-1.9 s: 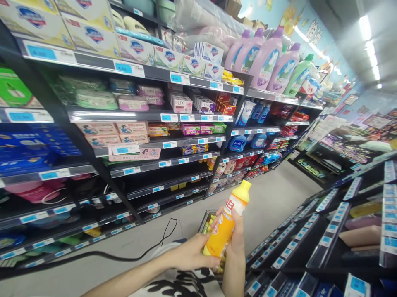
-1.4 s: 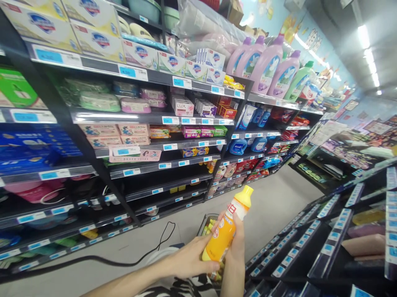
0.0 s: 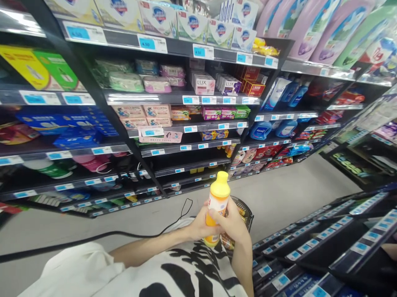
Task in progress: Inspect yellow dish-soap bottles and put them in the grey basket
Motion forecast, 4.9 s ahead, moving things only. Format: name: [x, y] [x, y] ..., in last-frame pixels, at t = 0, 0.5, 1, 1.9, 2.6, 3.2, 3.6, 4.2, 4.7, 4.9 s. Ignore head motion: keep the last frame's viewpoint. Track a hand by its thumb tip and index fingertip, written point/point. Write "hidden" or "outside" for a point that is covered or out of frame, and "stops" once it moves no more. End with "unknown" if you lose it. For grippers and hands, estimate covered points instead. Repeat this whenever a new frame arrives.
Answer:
yellow dish-soap bottle: [216, 209] [218, 208] [219, 207] [221, 207] [226, 206] [229, 207] [227, 207] [224, 197] [221, 212] [223, 212]
left hand: [228, 229]/[228, 214] [229, 230]/[228, 214] [229, 230]/[230, 214] [231, 227]/[232, 212] [229, 219]/[233, 208] [224, 209]/[230, 203] [227, 214]/[225, 206] [224, 209]/[224, 189] [220, 215]/[225, 196] [222, 215]/[223, 197]
right hand: [210, 209]/[211, 198] [211, 207]/[211, 198] [212, 207]/[213, 198] [214, 204]/[215, 198] [229, 194]/[222, 195] [247, 191]/[225, 187] [248, 188]/[227, 185] [219, 194]/[224, 185] [216, 214]/[220, 183] [222, 213]/[217, 185]

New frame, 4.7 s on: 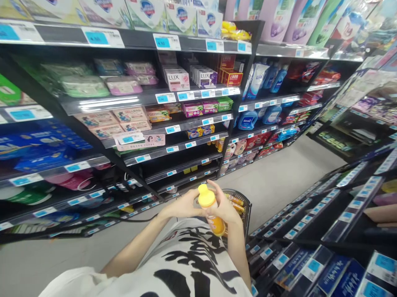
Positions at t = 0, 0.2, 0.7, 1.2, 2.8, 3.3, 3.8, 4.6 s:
yellow dish-soap bottle: [212, 210] [213, 210] [200, 182] [203, 173] hidden hidden hidden hidden
left hand: [210, 213]/[215, 193] [213, 214]/[213, 195] [200, 173]/[195, 168] [208, 176]/[202, 169] unknown
right hand: [205, 214]/[208, 181] [211, 212]/[205, 184] [205, 210]/[206, 196] [221, 192]/[223, 192] [226, 209]/[226, 212] [226, 208]/[225, 212] [225, 215]/[224, 218] [225, 244]/[223, 246]

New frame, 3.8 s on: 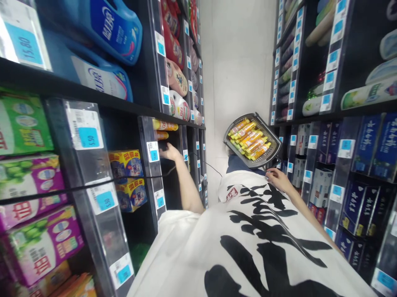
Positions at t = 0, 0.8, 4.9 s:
right hand: [266, 174]/[266, 172] [287, 185]/[286, 185] [264, 278]/[252, 273]

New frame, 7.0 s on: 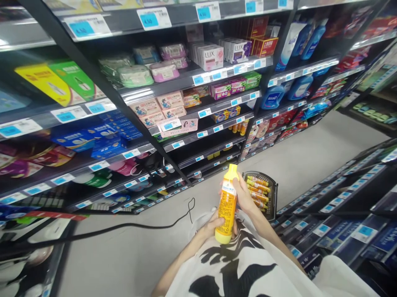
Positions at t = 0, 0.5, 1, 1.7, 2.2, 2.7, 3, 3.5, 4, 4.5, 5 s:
left hand: [223, 221]/[237, 216] [226, 217]/[231, 214] [225, 217]/[230, 215] [219, 217]/[231, 214] [218, 215]/[232, 214] [226, 209]/[230, 204] [227, 208]/[228, 202] [224, 207]/[227, 203] [226, 209]/[227, 206] [227, 211]/[228, 202] [223, 215]/[228, 205]
right hand: [233, 178]/[228, 177] [232, 178]/[232, 178] [233, 177]/[233, 178] [228, 184]/[220, 181] [225, 183]/[221, 181] [225, 181]/[225, 185] [223, 183]/[223, 183] [223, 183]/[221, 182] [222, 184]/[221, 183] [222, 184]/[222, 184] [224, 191]/[220, 185]

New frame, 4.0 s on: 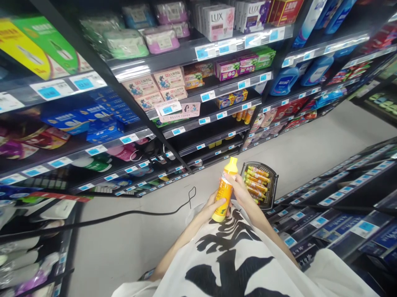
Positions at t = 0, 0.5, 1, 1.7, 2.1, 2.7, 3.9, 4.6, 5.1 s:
left hand: [227, 200]/[229, 196] [229, 202]/[230, 192] [224, 206]/[229, 195] [224, 209]/[231, 205] [226, 202]/[231, 198] [229, 199]/[227, 191] [226, 199]/[229, 192] stops
right hand: [224, 174]/[223, 173] [225, 174]/[224, 175] [227, 182]/[223, 175] [227, 183]/[223, 177] [228, 180]/[225, 174] [222, 178]/[226, 179] stops

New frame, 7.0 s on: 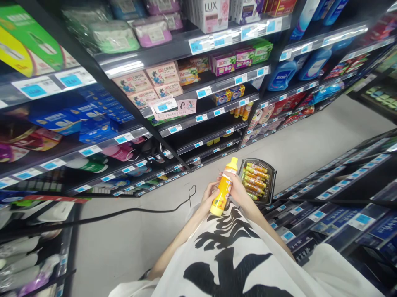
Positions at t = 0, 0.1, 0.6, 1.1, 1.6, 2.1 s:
left hand: [220, 189]/[220, 184] [220, 189]/[220, 184] [222, 191]/[221, 184] [221, 192]/[221, 185] [222, 194]/[221, 186] [225, 195]/[230, 192]

